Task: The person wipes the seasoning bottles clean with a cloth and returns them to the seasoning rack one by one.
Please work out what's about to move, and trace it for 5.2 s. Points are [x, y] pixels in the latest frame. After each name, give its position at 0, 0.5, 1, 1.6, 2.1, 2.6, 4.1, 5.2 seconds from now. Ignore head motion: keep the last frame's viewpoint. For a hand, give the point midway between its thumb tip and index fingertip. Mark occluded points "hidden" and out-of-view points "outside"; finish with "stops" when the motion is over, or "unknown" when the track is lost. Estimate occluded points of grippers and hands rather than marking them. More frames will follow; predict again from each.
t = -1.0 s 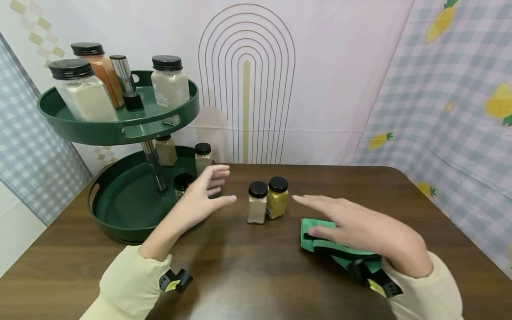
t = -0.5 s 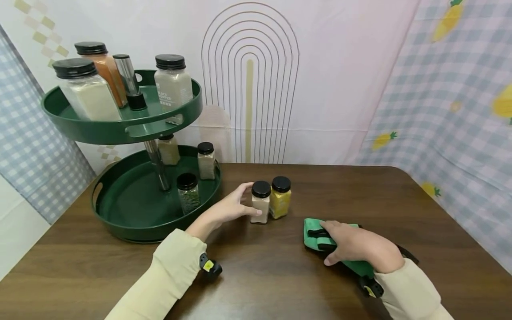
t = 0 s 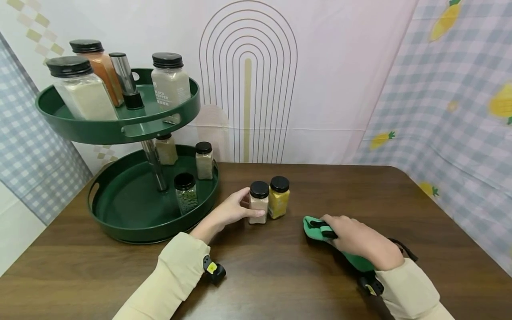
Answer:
beige spice bottle with black lid: [258, 203] [269, 222] [272, 244] [278, 238] [270, 242] [278, 238] [273, 242] [277, 243]
green cloth with black trim: [338, 244] [327, 221] [298, 236] [306, 232] [290, 243] [310, 234] [297, 239] [306, 243]
left hand: [264, 204] [271, 223] [281, 236] [281, 241] [279, 241] [280, 243] stops
right hand: [326, 231] [323, 198] [305, 228] [305, 221] [297, 240] [306, 223] [301, 234] [304, 232]

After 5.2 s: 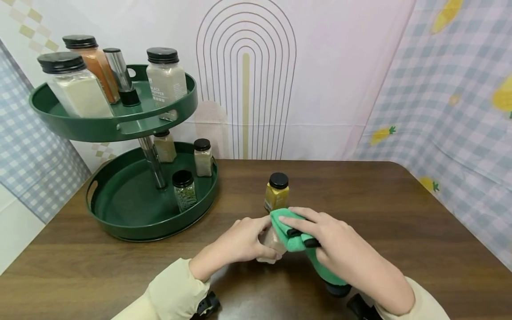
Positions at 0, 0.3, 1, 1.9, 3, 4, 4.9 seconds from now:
green cloth with black trim: [305, 240] [319, 243] [302, 241] [299, 248] [303, 244] [297, 248] [289, 251]
right hand: [304, 228] [307, 219] [305, 232] [305, 239] [306, 234] [298, 239] [296, 247]

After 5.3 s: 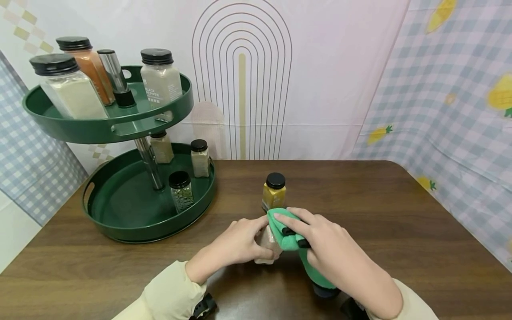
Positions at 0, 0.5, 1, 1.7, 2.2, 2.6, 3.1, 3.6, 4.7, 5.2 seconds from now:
green cloth with black trim: [299, 241] [297, 238] [293, 240] [285, 246] [304, 243] [299, 238] [307, 242] [296, 245] [290, 253] [310, 246]
right hand: [297, 227] [296, 230] [295, 229] [293, 241] [298, 221] [298, 229] [300, 222] [298, 235] [297, 245] [305, 224]

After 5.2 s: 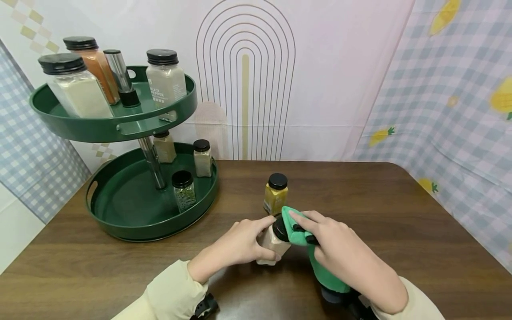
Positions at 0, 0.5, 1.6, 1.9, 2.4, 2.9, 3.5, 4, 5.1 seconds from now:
beige spice bottle with black lid: [275, 242] [267, 243] [267, 242] [275, 241] [274, 242] [271, 242] [263, 245] [275, 242] [279, 243]
green cloth with black trim: [312, 246] [293, 254] [292, 253] [310, 249] [307, 250] [300, 247] [282, 253] [303, 244] [311, 247]
right hand: [307, 225] [298, 245] [298, 244] [304, 224] [302, 228] [299, 231] [289, 246] [298, 224] [302, 219]

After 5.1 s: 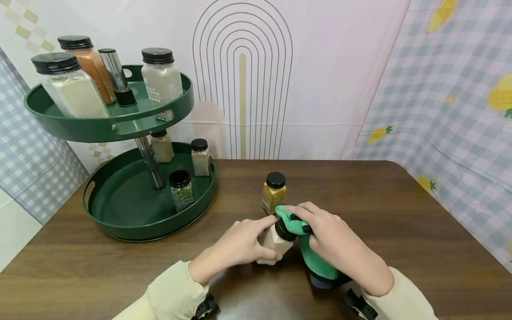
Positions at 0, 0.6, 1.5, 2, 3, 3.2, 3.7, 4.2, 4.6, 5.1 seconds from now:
beige spice bottle with black lid: [277, 242] [263, 243] [272, 236] [263, 217] [265, 217] [267, 217] [272, 219] [268, 216] [270, 218] [273, 222]
green cloth with black trim: [309, 245] [281, 252] [316, 247] [295, 249] [289, 255] [294, 253] [297, 254] stops
left hand: [284, 240] [277, 239] [279, 230] [274, 215] [272, 214] [275, 212] [278, 214] [274, 212] [277, 212] [281, 216]
right hand: [299, 217] [286, 246] [308, 216] [292, 224] [288, 219] [290, 214] [289, 213] [289, 212] [288, 215] [291, 208]

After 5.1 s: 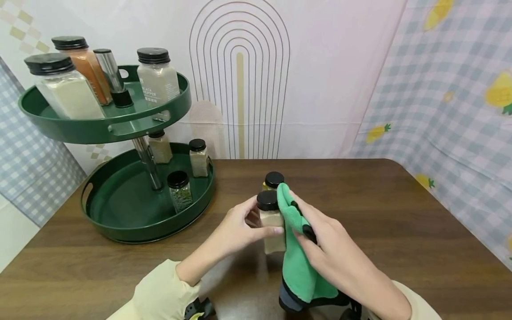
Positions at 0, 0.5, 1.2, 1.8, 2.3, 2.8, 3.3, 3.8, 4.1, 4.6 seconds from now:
beige spice bottle with black lid: [272, 222] [270, 217] [269, 220] [270, 219] [275, 216] [276, 209] [274, 210] [272, 208] [271, 211] [274, 212]
green cloth with black trim: [298, 253] [297, 259] [293, 260] [297, 257] [307, 251] [307, 247] [300, 245] [295, 251] [299, 242] [299, 251]
left hand: [280, 216] [277, 211] [277, 215] [277, 212] [275, 210] [269, 196] [276, 203] [272, 202] [272, 206] [275, 207]
right hand: [290, 208] [284, 216] [288, 216] [287, 216] [298, 207] [297, 206] [295, 204] [287, 213] [293, 204] [290, 212]

